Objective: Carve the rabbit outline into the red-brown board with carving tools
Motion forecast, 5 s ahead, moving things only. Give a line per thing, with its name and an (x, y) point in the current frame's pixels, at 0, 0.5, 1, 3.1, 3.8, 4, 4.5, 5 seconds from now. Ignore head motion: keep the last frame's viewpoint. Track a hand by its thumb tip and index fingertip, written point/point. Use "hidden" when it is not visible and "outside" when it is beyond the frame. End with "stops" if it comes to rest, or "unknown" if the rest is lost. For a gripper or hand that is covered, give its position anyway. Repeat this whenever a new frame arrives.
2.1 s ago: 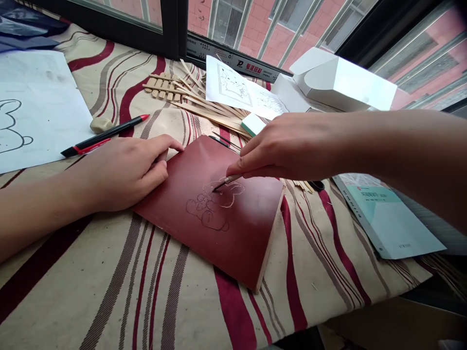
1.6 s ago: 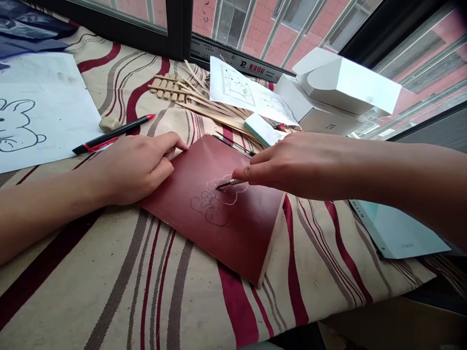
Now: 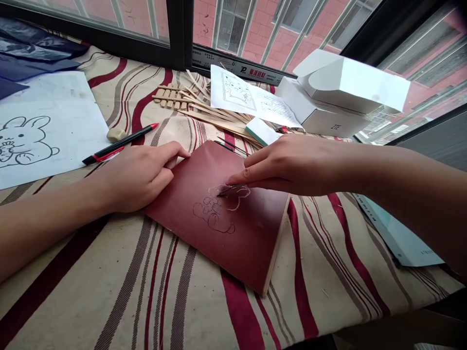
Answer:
wooden-handled carving tool: (237, 185) (237, 183) (237, 183) (236, 186) (233, 185) (231, 185) (245, 165) (255, 150)
right hand: (245, 184)/(226, 189) (244, 179)/(229, 189) (241, 178)/(234, 187) (234, 162)/(251, 179) (255, 182)/(249, 188) (250, 186)/(243, 187) (239, 179)/(234, 189) (239, 156)/(236, 165)

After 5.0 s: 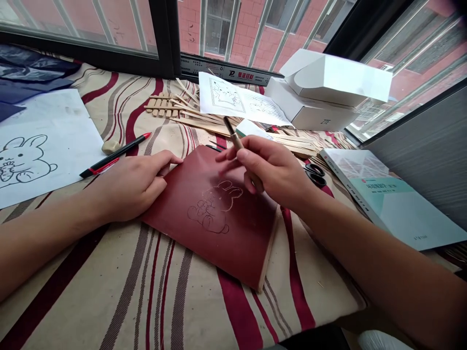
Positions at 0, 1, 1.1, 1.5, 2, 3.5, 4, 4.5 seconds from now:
red-brown board: (214, 214) (214, 214) (214, 214) (214, 214) (214, 214) (215, 211) (208, 195) (210, 204)
wooden-handled carving tool: (242, 153) (233, 193) (233, 194) (232, 195) (229, 195) (268, 161) (259, 149) (244, 153)
left hand: (163, 177)/(179, 166) (161, 174)/(179, 166) (161, 173)/(179, 165) (161, 176)/(179, 165) (163, 177)/(179, 166) (168, 175)/(168, 160) (155, 185)/(175, 149) (159, 199)/(178, 156)
right hand: (228, 159)/(226, 168) (238, 194)/(218, 190) (237, 193)/(216, 189) (243, 190)/(218, 191) (246, 197)/(229, 194) (269, 166)/(268, 177) (254, 157)/(248, 165) (244, 156)/(231, 153)

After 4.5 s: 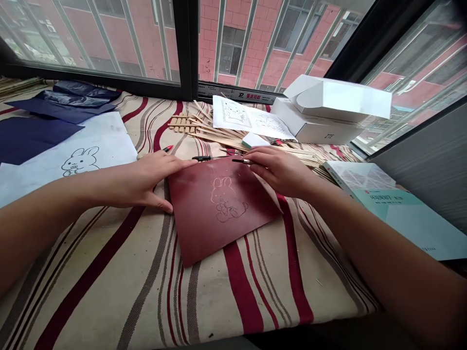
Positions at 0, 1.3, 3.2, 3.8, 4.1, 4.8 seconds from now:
red-brown board: (220, 204) (211, 213) stops
wooden-handled carving tool: (250, 162) (250, 142) hidden (239, 172) (246, 166) (241, 160)
left hand: (179, 198)/(195, 164) (177, 208)/(197, 179) (180, 212)/(197, 179) (181, 208)/(198, 176) (179, 208)/(199, 174) (178, 210)/(197, 177)
right hand: (250, 165)/(239, 162) (246, 115)/(253, 126) unknown

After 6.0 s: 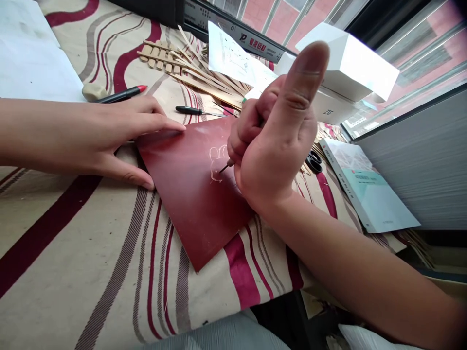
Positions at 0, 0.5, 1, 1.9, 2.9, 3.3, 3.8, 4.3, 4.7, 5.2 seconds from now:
wooden-handled carving tool: (252, 136) (274, 135) (302, 104) (261, 124) (272, 134) (279, 131) (291, 121) (260, 159) (293, 117) (264, 123)

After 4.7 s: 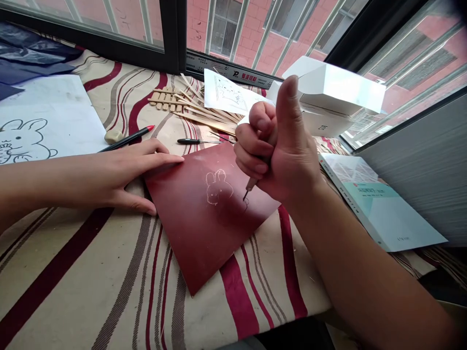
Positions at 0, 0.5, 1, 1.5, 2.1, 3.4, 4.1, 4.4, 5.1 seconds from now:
wooden-handled carving tool: (263, 156) (244, 159) (239, 157) (238, 156) (236, 155) (248, 150) (235, 155) (231, 154) (220, 150)
right hand: (293, 41)/(270, 134) (266, 55)/(257, 144) (257, 54)/(253, 144) (250, 66)/(256, 145) (220, 71)/(246, 143) (253, 53)/(235, 117) (247, 62)/(242, 133) (227, 66)/(240, 135) (197, 70)/(223, 134)

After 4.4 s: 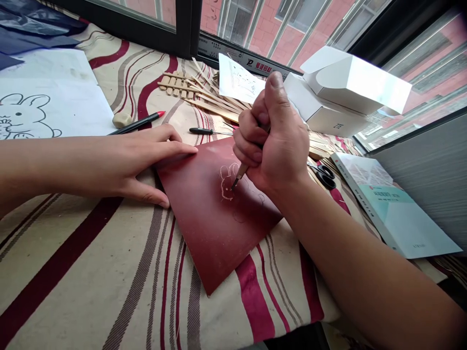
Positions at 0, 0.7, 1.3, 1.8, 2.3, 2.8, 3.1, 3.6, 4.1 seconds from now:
wooden-handled carving tool: (258, 144) (247, 139) (251, 145) (252, 144) (250, 140) (227, 141) (216, 148) (218, 151) (220, 149)
right hand: (278, 30)/(269, 124) (237, 34)/(251, 121) (266, 38)/(262, 121) (262, 53)/(262, 120) (252, 45)/(257, 121) (189, 70)/(231, 126) (157, 73)/(214, 131) (178, 71)/(213, 122) (174, 62)/(212, 122)

